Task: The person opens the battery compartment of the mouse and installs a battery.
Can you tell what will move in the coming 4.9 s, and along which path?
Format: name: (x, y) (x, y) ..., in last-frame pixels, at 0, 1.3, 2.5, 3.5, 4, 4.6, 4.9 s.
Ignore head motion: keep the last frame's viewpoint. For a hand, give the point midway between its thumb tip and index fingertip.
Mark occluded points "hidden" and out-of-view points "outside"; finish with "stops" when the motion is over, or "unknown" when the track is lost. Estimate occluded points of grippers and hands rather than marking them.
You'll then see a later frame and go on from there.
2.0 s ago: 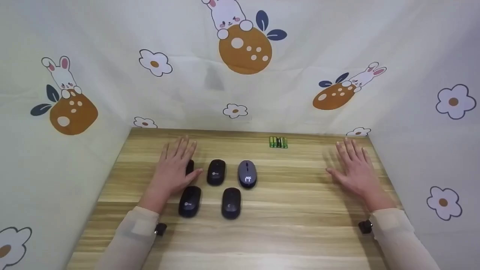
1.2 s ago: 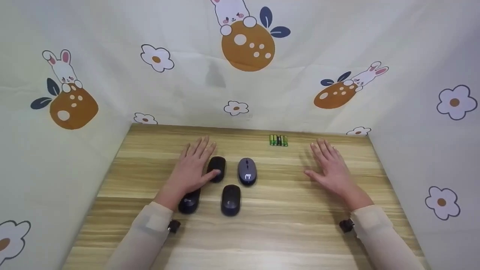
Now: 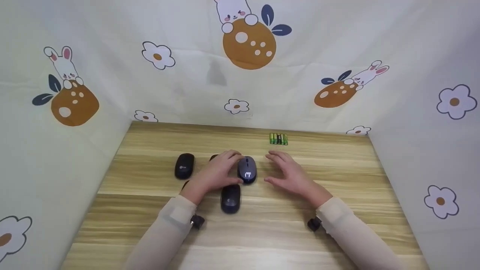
left hand: (241, 171) (245, 176) (246, 169) (250, 161) (251, 158) (253, 161) (253, 162)
right hand: (263, 168) (247, 175) (248, 169) (253, 162) (254, 160) (255, 163) (257, 163)

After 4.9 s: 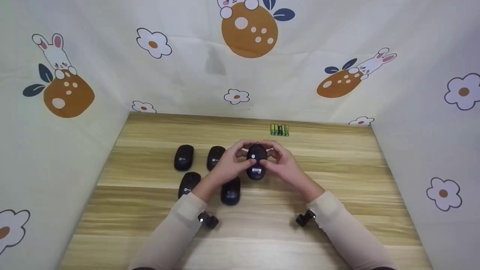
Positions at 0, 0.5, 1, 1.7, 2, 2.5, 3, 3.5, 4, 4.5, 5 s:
black battery cover: (258, 150) (260, 153) (262, 152) (262, 152) (265, 150) (271, 145) (282, 143) (288, 142) stops
right hand: (257, 155) (256, 157) (259, 157) (260, 155) (262, 153) (268, 148) (279, 145) (286, 145) stops

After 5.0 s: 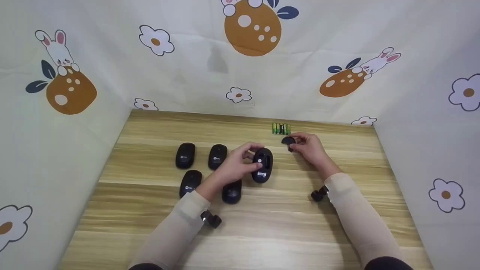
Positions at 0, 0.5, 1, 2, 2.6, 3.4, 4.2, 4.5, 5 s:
green AA battery: (289, 129) (289, 129) (289, 129) (289, 129) (289, 129) (293, 130) (292, 128) (290, 130) (282, 138)
right hand: (287, 143) (287, 143) (288, 143) (288, 138) (285, 129) (289, 131) (290, 128) (288, 130) (282, 137)

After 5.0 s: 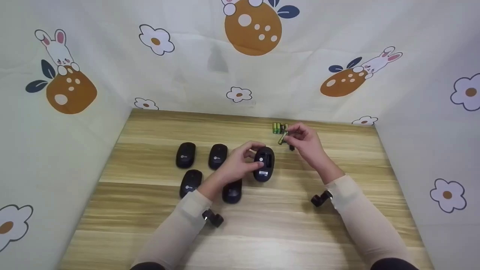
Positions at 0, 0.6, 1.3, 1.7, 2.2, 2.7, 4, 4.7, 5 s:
green AA battery: (283, 137) (280, 143) (272, 155) (271, 159) stops
right hand: (282, 137) (279, 141) (271, 153) (268, 157) (268, 159) (268, 159) (270, 156) stops

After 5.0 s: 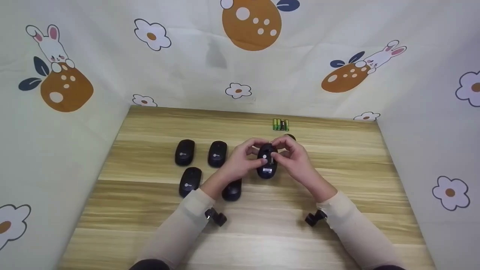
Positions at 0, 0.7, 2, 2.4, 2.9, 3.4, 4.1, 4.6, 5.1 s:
gray wireless mouse with black underside: (267, 160) (268, 158) (274, 150) (274, 146) stops
green AA battery: (271, 157) (272, 152) (277, 144) (278, 141) stops

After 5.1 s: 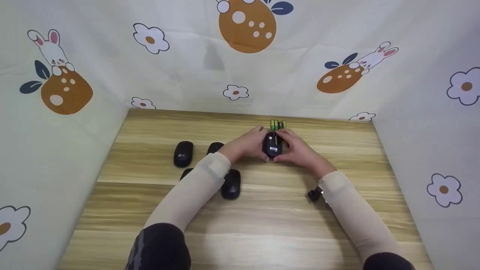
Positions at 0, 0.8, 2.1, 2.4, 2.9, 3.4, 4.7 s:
black wireless mouse: (231, 184) (231, 184) (231, 184) (231, 184) (231, 184) (232, 184) (244, 164)
left hand: (266, 148) (264, 146) (229, 176) (227, 182) (227, 187) (229, 186) (241, 166)
right hand: (271, 147) (274, 146) (248, 176) (239, 180) (230, 187) (230, 187) (244, 169)

